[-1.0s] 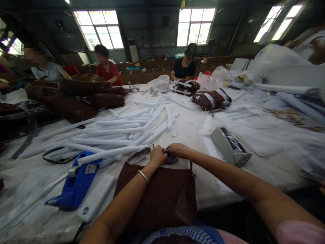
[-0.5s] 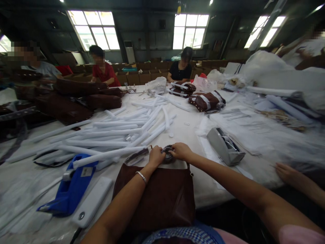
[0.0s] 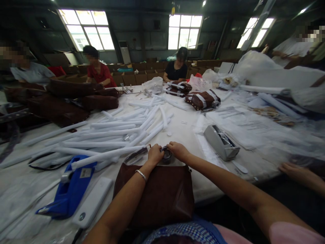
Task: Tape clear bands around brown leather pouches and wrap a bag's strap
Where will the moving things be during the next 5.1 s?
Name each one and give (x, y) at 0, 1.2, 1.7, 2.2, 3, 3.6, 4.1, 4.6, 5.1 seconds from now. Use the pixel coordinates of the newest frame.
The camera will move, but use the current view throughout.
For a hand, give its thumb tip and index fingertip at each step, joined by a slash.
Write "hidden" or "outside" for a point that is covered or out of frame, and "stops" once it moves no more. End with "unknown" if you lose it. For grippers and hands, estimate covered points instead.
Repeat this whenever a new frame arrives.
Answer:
brown leather bag with studded strap: (155, 193) (155, 195) (151, 177) (147, 186) (159, 171) (166, 163) (165, 164) (167, 163) (172, 162)
left hand: (164, 151)/(161, 149) (138, 149)/(135, 147) (129, 131)/(136, 138) (116, 144)/(116, 140) (144, 137)/(131, 108) (151, 157)/(145, 144) (151, 153)/(147, 147) (156, 149)/(148, 143) (158, 153)/(152, 149)
right hand: (168, 150)/(167, 151) (172, 152)/(173, 159) (178, 149)/(176, 158) (178, 150)/(176, 158) (176, 118)/(174, 131) (160, 140)/(158, 149) (157, 147)/(159, 158) (161, 144)/(157, 153) (161, 157)/(156, 155)

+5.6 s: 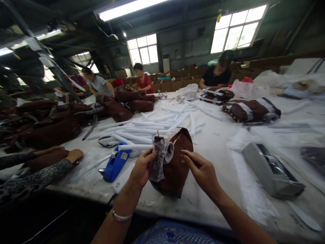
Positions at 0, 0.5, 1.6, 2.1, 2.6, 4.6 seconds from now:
brown leather bag with studded strap: (173, 164) (164, 168) hidden hidden (152, 145) hidden
left hand: (161, 152)/(162, 148) (147, 153)/(148, 149) unknown
right hand: (186, 156)/(182, 150) (169, 162)/(166, 156) (110, 159)/(106, 154) (136, 133)/(137, 131) (138, 125)/(138, 125) (169, 116)/(169, 117)

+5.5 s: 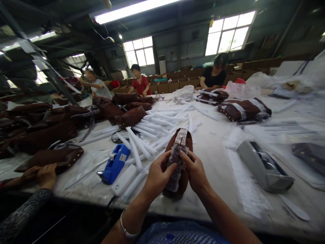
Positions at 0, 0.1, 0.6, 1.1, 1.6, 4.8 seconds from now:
brown leather bag with studded strap: (178, 164) (177, 165) (175, 165) (172, 164) (174, 164) (170, 173)
left hand: (177, 164)/(175, 151) (177, 167)/(175, 152) (167, 168)/(163, 159) (161, 173)/(162, 165) (169, 159)/(165, 149) (163, 169)/(166, 164)
right hand: (180, 153)/(177, 153) (181, 153)/(178, 152) (181, 152)/(178, 151) (175, 151)/(173, 153) (173, 159)/(171, 157) (185, 175)/(184, 170)

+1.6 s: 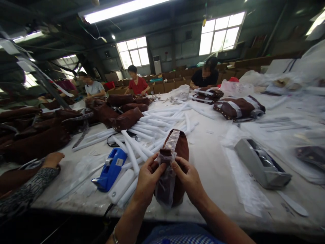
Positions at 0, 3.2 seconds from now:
brown leather bag with studded strap: (173, 168) (168, 179)
left hand: (167, 163)/(162, 152) (161, 175)/(164, 169)
right hand: (171, 163)/(169, 160) (184, 179)/(183, 173)

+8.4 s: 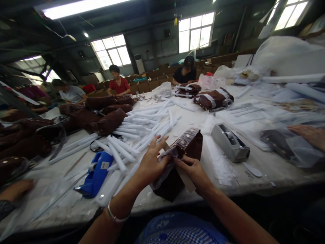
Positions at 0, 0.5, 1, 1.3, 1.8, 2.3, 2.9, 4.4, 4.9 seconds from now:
brown leather bag with studded strap: (177, 168) (175, 167) (177, 169) (177, 167) (176, 167) (181, 161) (180, 162) (178, 159) (175, 162)
tan paper band: (178, 167) (175, 165) (170, 161) (169, 157) (169, 158) (171, 156) (170, 157) (168, 149) (169, 152)
piece of clear tape: hidden hidden hidden hidden hidden hidden hidden (244, 155) (221, 160)
left hand: (171, 155)/(168, 138) (172, 156)/(156, 137) (169, 162)/(168, 151) (167, 162)/(171, 155) (167, 157)/(171, 156) (165, 163)/(169, 150) (168, 163)/(168, 150) (169, 150)/(163, 145) (170, 154)/(165, 148)
right hand: (175, 159)/(171, 155) (179, 163)/(172, 158) (173, 164)/(172, 158) (173, 161)/(173, 155) (172, 163)/(172, 156) (171, 161)/(172, 158) (172, 159)/(171, 155) (247, 152)/(246, 154) (224, 160)/(222, 160)

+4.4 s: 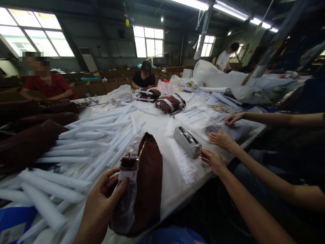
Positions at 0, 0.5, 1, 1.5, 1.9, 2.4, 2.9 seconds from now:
brown leather bag with studded strap: (142, 183) (140, 188) (140, 192) (141, 189) (141, 188) (143, 191) (140, 191)
tan paper band: (128, 174) (131, 176) (134, 179) (135, 178) (138, 179) (139, 181) (135, 182)
piece of clear tape: (200, 152) (185, 165) (137, 181) (138, 180) (142, 178) (141, 181) (136, 183)
left hand: (129, 176)/(122, 168) (131, 182)/(125, 171) (135, 185)/(130, 175) (136, 185)/(131, 175) (135, 187)/(132, 175) (142, 187)/(135, 177) (134, 187)/(130, 176)
right hand: (201, 149)/(200, 150) (187, 166)/(186, 164) (138, 184)/(139, 187) (141, 180)/(146, 186) (148, 171)/(154, 178) (140, 182)/(160, 151) (139, 185)/(153, 153)

